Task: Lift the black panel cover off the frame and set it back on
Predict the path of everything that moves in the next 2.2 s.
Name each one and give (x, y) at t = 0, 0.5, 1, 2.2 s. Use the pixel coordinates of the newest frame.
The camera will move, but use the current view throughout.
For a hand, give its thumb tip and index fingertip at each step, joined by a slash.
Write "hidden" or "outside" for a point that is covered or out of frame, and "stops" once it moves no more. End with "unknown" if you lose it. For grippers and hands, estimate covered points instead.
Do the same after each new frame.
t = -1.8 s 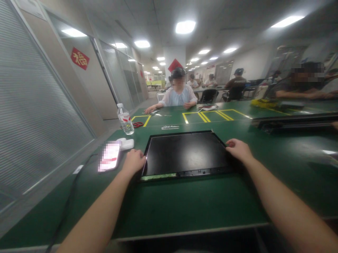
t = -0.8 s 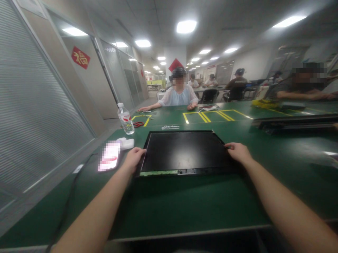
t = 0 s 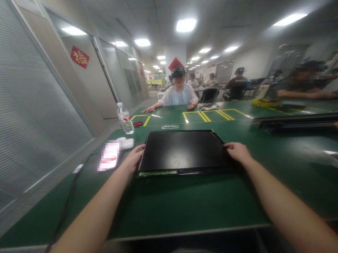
left hand: (150, 150)/(147, 146) (150, 151)/(150, 147) (144, 155)/(150, 147) (148, 146)/(149, 137)

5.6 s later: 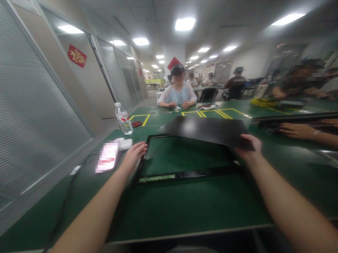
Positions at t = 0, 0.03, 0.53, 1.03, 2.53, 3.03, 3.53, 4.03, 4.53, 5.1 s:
black flat panel cover: (207, 131) (204, 131) (185, 141) (181, 144) (183, 148) stops
left hand: (144, 145)/(145, 144) (143, 144)/(144, 143) (140, 146)/(143, 141) (141, 147)/(143, 141) (151, 153)/(145, 148) (153, 154)/(146, 149) stops
right hand: (239, 135)/(238, 132) (239, 135)/(238, 132) (225, 142)/(220, 139) (221, 146)/(219, 145) (228, 145)/(227, 143) (227, 146)/(225, 144) (225, 147)/(224, 145) stops

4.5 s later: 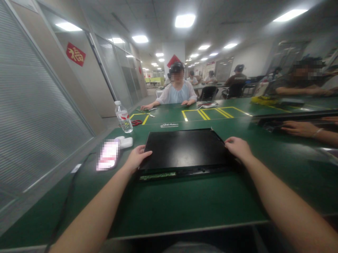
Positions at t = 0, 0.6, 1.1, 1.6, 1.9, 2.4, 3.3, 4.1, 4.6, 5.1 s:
left hand: (153, 152)/(149, 147) (154, 152)/(150, 147) (150, 148)/(148, 144) (151, 153)/(149, 152) (150, 154)/(150, 153) (150, 154)/(150, 153) (151, 156)/(150, 153) (160, 170)/(164, 163) (148, 155)/(146, 151) (141, 156)/(142, 157)
right hand: (227, 145)/(226, 145) (227, 145)/(225, 145) (227, 145)/(225, 143) (227, 146)/(225, 143) (228, 146)/(225, 144) (228, 145)/(226, 143) (228, 145)/(225, 144) (227, 146)/(223, 144) (223, 147)/(217, 147) (228, 147)/(223, 142)

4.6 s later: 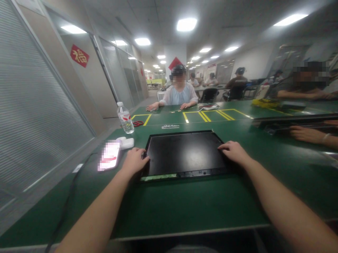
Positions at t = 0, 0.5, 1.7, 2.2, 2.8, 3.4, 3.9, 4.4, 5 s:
black flat panel cover: (186, 153) (186, 153) (184, 150) (184, 148) (184, 147) (184, 151) (184, 149) (184, 144) (191, 141)
left hand: (149, 157)/(147, 152) (142, 157)/(143, 159) (149, 151)/(145, 146) (148, 152)/(145, 144) (148, 155)/(150, 146) (153, 152)/(150, 154) (154, 152)/(149, 152) (151, 146)/(147, 145) (148, 143)/(148, 145)
right hand: (224, 149)/(218, 149) (229, 149)/(224, 144) (229, 151)/(223, 148) (229, 151)/(223, 148) (228, 151)/(222, 148) (228, 151)/(221, 149) (228, 151)/(222, 148) (224, 144)/(223, 144) (230, 138)/(225, 141)

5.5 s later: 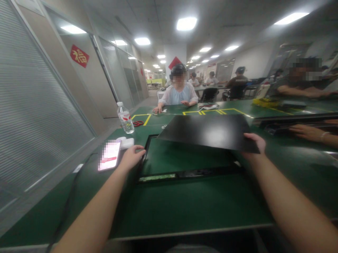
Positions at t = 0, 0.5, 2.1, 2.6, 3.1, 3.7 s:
black flat panel cover: (210, 131) (250, 129) hidden hidden hidden (202, 131)
left hand: (146, 151)/(144, 150) (144, 159)/(146, 154) (144, 158)/(148, 155) (144, 158)/(147, 154) (145, 157)/(147, 154) (142, 144)/(145, 144)
right hand: (243, 134)/(243, 134) (256, 135)/(267, 135) unknown

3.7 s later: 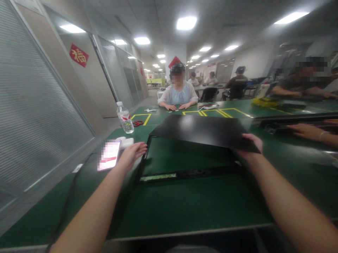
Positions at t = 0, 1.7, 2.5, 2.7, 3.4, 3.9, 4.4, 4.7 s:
black flat panel cover: (202, 131) (180, 145) (182, 147) stops
left hand: (141, 144)/(144, 144) (142, 145)/(143, 140) (146, 147)/(147, 141) stops
right hand: (241, 135)/(240, 132) (225, 147)/(224, 143) (226, 146)/(226, 142) stops

